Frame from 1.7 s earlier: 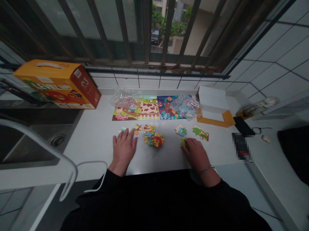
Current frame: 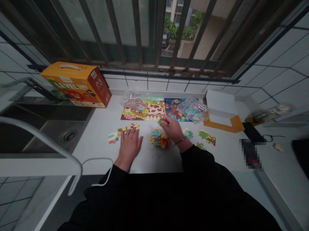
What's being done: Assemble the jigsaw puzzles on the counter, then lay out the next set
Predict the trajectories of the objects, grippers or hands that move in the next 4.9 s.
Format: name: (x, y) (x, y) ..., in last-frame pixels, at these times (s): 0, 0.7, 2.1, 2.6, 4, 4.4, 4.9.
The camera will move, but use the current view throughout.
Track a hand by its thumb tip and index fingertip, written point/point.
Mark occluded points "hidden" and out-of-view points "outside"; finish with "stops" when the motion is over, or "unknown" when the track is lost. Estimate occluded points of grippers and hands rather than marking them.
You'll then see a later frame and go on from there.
green and yellow puzzle piece: (200, 146) (200, 146) (200, 146) (209, 152) stops
orange and yellow puzzle piece: (163, 121) (176, 128) stops
blue and cream puzzle piece: (188, 133) (188, 133) (191, 132) (196, 128) (198, 125) stops
pile of colorful puzzle pieces: (160, 139) (160, 139) (170, 146) (171, 146) (170, 143) (170, 143) (171, 139)
left hand: (141, 137)/(139, 130) (153, 142)/(155, 133) (164, 156)/(166, 142) (156, 146)/(154, 135) (151, 153)/(154, 143) (159, 148)/(163, 142) (161, 140)/(164, 135)
right hand: (163, 124)/(161, 120) (165, 156)/(164, 142) (176, 154)/(179, 141) (180, 149)/(188, 137) (175, 157)/(180, 144) (172, 163)/(171, 151) (168, 159)/(168, 148)

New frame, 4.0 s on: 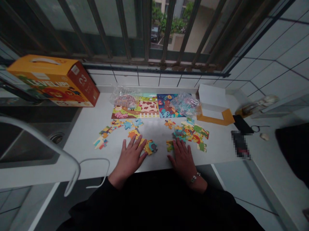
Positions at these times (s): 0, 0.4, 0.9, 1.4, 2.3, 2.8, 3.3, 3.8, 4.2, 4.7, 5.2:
green and red edge puzzle piece: (202, 132) (202, 132) (202, 132) (202, 132) (202, 132) (202, 132) (202, 132) (202, 132) (202, 132) (203, 132) (208, 134)
orange and yellow puzzle piece: (170, 124) (170, 124) (170, 124) (170, 124) (167, 123) (164, 123) stops
pile of colorful puzzle pieces: (164, 140) (164, 141) (164, 136) (165, 135) (165, 134) (166, 137) (164, 135) (166, 135) stops
left hand: (145, 152)/(147, 142) (153, 146)/(157, 139) (155, 137)/(157, 132) (160, 144)/(163, 134) (156, 138)/(157, 132) (162, 145)/(165, 137) (160, 142)/(160, 137) stops
right hand: (170, 154)/(174, 140) (166, 160)/(165, 148) (163, 157)/(162, 146) (163, 152)/(165, 140) (167, 147)/(169, 136) (172, 144)/(175, 135) (165, 144)/(168, 133) (182, 137)/(183, 128) (173, 132)/(177, 123) (181, 133)/(184, 124) (178, 137)/(180, 126)

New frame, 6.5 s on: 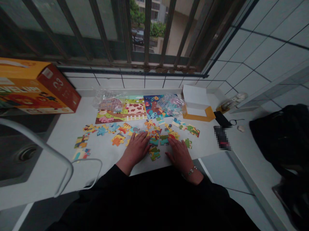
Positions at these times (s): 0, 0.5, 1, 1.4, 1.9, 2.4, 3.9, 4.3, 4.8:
green and red edge puzzle piece: (193, 130) (194, 131) (204, 134) stops
light blue and yellow puzzle piece: hidden hidden hidden hidden hidden hidden (121, 146) (121, 150) (121, 162)
light blue and yellow puzzle piece: hidden hidden hidden hidden hidden hidden (118, 133) (118, 133) (119, 140)
pile of colorful puzzle pieces: (155, 135) (155, 136) (155, 136) (155, 135) (150, 135) (148, 135) (152, 139) (154, 141) (154, 141)
left hand: (149, 144)/(151, 137) (149, 144)/(151, 137) (149, 145)/(150, 138) (146, 149)/(147, 142) (138, 151)/(137, 139) (117, 144)/(111, 134) (113, 144)/(118, 138) (116, 145)/(122, 138) (118, 172)/(122, 165)
right hand: (169, 151)/(169, 139) (182, 145)/(187, 134) (185, 138)/(190, 129) (170, 134)/(172, 126) (148, 161)/(146, 147) (151, 155)/(150, 143) (129, 162)/(128, 148) (126, 172)/(121, 159) (126, 146)/(121, 140)

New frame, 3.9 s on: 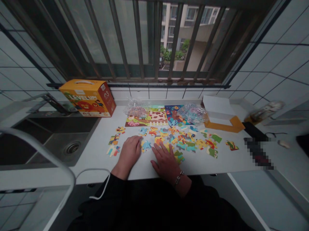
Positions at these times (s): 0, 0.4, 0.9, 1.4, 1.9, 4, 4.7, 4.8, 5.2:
blue and cream puzzle piece: (201, 128) (201, 128) (201, 128) (201, 128) (201, 128) (193, 127) (153, 149) stops
light blue and yellow puzzle piece: (145, 146) (146, 150) (145, 161) (141, 159) (146, 159) (155, 160) stops
light blue and yellow puzzle piece: (144, 132) (144, 132) (144, 139) (151, 150) (155, 158) (165, 161) stops
left hand: (140, 142)/(143, 138) (141, 144)/(146, 139) (143, 169)/(147, 163) (141, 165)/(142, 160) (145, 166)/(148, 161) (161, 183)/(161, 162) (159, 179)/(160, 162) stops
right hand: (152, 161)/(151, 148) (149, 170)/(146, 157) (150, 145)/(146, 140) (154, 155)/(148, 146) (159, 167)/(151, 161) (188, 128)/(190, 123) (154, 146)/(148, 146) (154, 146)/(149, 144) (152, 152)/(149, 147)

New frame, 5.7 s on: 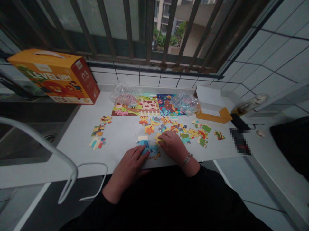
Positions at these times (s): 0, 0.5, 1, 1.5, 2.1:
cream, blue and red striped puzzle piece: (97, 142) (97, 142) (97, 142) (99, 144) (131, 147)
left hand: (146, 168)/(149, 153) (147, 169)/(150, 153) (149, 171)/(150, 154) (106, 146)/(98, 140) (130, 152)/(131, 146)
right hand: (159, 142)/(158, 140) (175, 146)/(171, 142) (168, 147)/(167, 148) (166, 150)/(165, 150) (166, 150)/(165, 151)

